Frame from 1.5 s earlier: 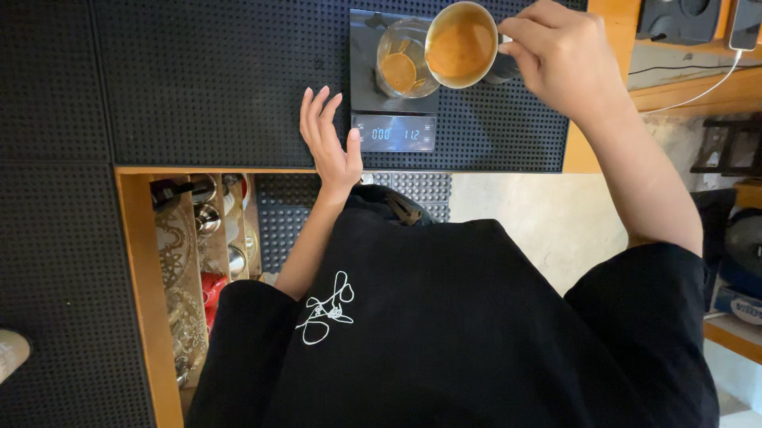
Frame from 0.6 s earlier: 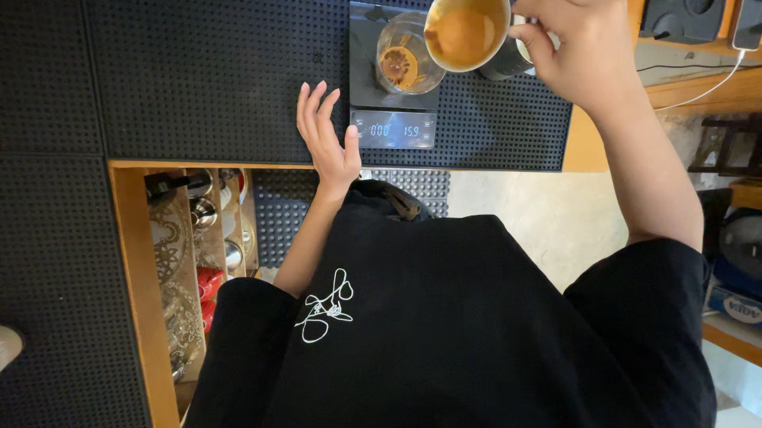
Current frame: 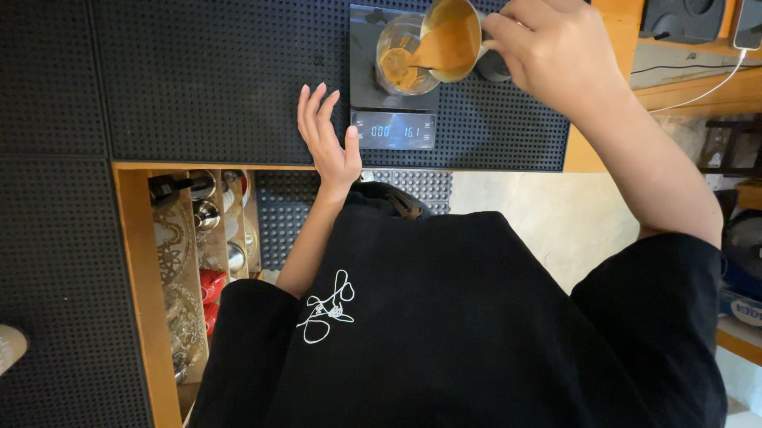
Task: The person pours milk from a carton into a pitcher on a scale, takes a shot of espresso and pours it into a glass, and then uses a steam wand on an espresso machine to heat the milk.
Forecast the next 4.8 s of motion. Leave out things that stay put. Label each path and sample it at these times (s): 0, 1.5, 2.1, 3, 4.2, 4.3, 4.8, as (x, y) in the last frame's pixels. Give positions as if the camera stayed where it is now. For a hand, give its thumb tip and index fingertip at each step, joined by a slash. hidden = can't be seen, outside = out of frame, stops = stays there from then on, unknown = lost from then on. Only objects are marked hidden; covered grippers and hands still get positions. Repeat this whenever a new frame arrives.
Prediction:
small steel espresso pitcher: (451, 39) (448, 39) (466, 34) (468, 32) (475, 30) (474, 30) (466, 27)
right hand: (506, 44)/(500, 30) (506, 37)/(494, 27) (521, 33)/(520, 20) (517, 29)/(522, 17) (530, 30)/(535, 23) (527, 29)/(531, 21) (516, 22)/(520, 20)

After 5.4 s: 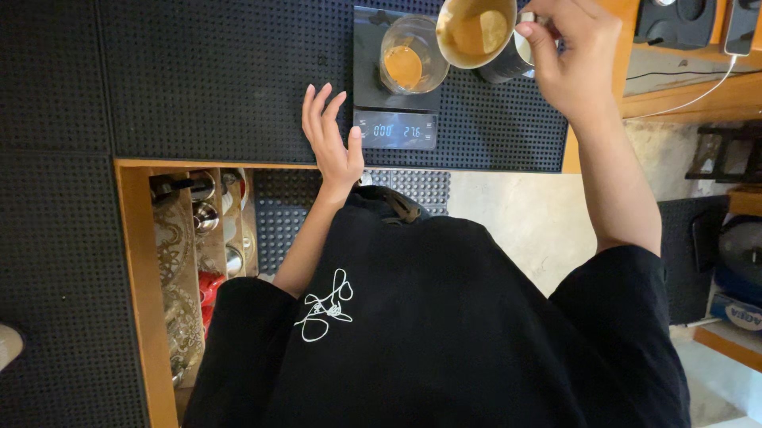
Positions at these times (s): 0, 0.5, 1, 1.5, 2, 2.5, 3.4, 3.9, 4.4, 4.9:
small steel espresso pitcher: (476, 27) (487, 29) (486, 31) (463, 40) (472, 33) (495, 35) (505, 78) hidden hidden hidden
left hand: (358, 125)/(341, 94) (359, 125)/(342, 94) (358, 125)/(342, 95) (357, 126)/(340, 95) (356, 124)/(339, 95) (354, 126)/(338, 95) (357, 118)/(346, 94) (370, 102)/(356, 72) (365, 101)/(351, 73) (376, 123)/(365, 97)
right hand: (527, 24)/(530, 19) (541, 29)/(544, 20) (540, 30)/(542, 21) (512, 41)/(515, 29) (525, 27)/(528, 25) (537, 48)/(535, 49) (538, 102)/(532, 99) outside unknown

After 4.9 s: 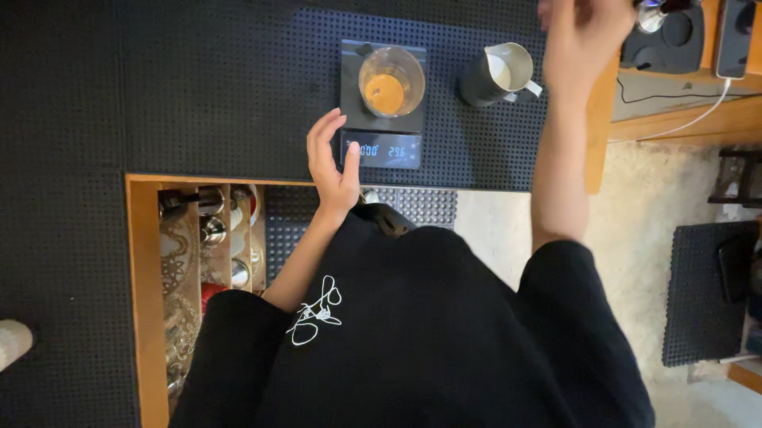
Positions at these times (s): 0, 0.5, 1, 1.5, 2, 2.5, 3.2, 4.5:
clear drinking glass: (391, 83) (391, 83) (391, 83) (389, 76) (392, 94) (451, 132) (469, 149) (469, 140)
left hand: (354, 143)/(343, 119) (357, 147)/(340, 121) (381, 132)/(339, 82) (401, 124)/(356, 41) (400, 126)/(381, 63) (425, 183)/(415, 98) (394, 157)/(394, 125) (361, 95)/(339, 80)
right hand: outside (551, 99)/(568, 80) (513, 109)/(504, 116) (511, 112)/(499, 120) (469, 135)/(508, 120) (423, 161)/(473, 109) (443, 171)/(490, 130) (444, 162)/(491, 122)

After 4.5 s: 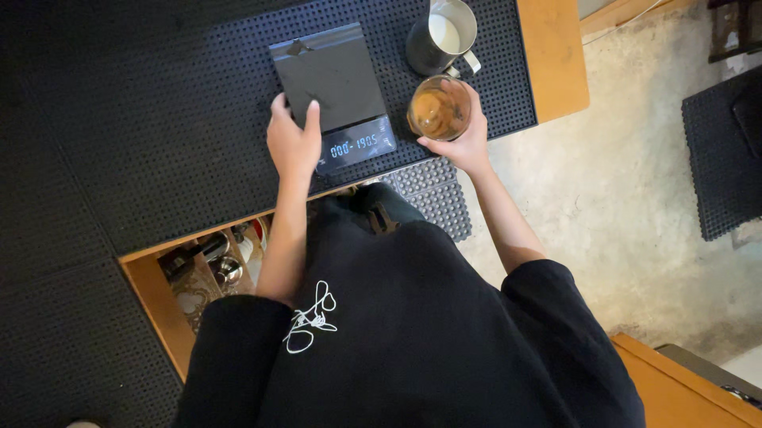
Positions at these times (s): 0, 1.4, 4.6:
clear drinking glass: (438, 109) (386, 112) (469, 100)
black digital scale: (332, 97) (244, 132) (244, 132)
dark steel milk pitcher: (443, 34) (443, 34) (546, 28)
left hand: (314, 104)/(287, 95) (279, 142)/(247, 120) (560, 46)/(510, 10)
right hand: (420, 140)/(455, 82) (380, 142)/(401, 77) unknown

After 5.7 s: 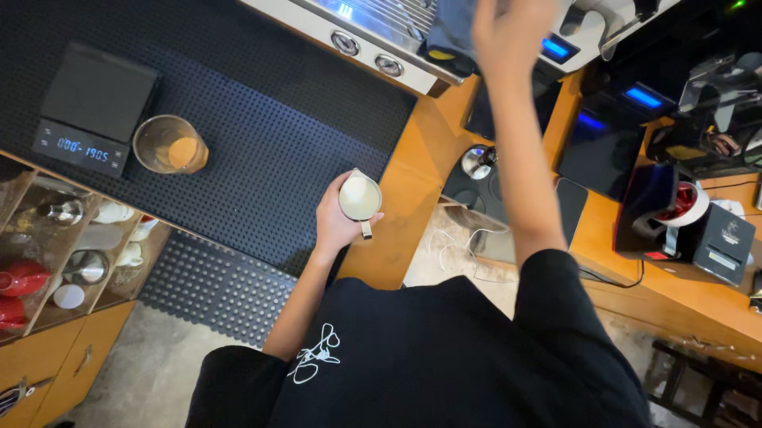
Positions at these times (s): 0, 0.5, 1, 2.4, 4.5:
dark steel milk pitcher: (360, 199) (356, 196) (345, 195) (391, 99) (432, 78)
grey-blue cloth: (452, 33) (479, 23) (396, 3) (474, 52) (468, 29)
left hand: (381, 215)/(350, 173) (379, 212)/(346, 171) (365, 211)/(334, 169) (404, 137)/(383, 68) (446, 119)/(409, 51)

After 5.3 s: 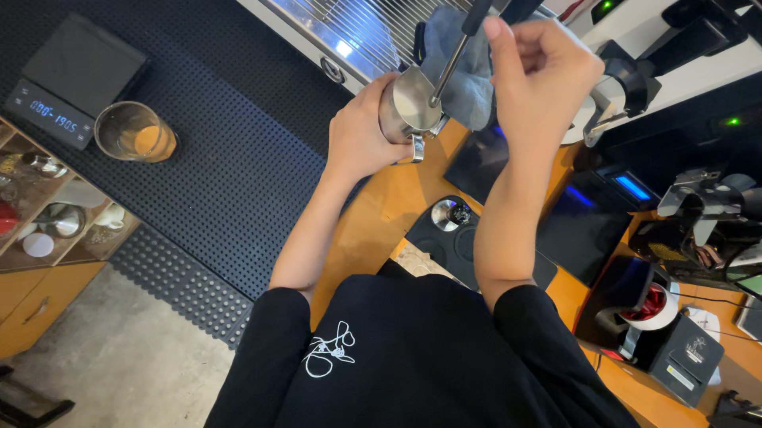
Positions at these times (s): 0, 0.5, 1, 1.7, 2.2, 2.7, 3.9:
dark steel milk pitcher: (412, 106) (414, 111) (415, 116) (422, 135) (424, 133) (430, 137) (424, 135)
steam wand with black grip: (460, 48) (454, 58) (449, 58) (453, 79) stops
left hand: (414, 146)/(396, 75) (421, 150)/(405, 70) (425, 155)/(412, 74) (425, 159)/(421, 92) (425, 158)/(424, 88) (430, 163)/(430, 91) (420, 164)/(423, 89)
right hand: (495, 22)/(504, 42) (488, 10)/(497, 19) (493, 27)/(500, 32) (524, 78)/(526, 83) (528, 93)/(533, 101) (516, 58)/(538, 86) (619, 23)/(643, 30)

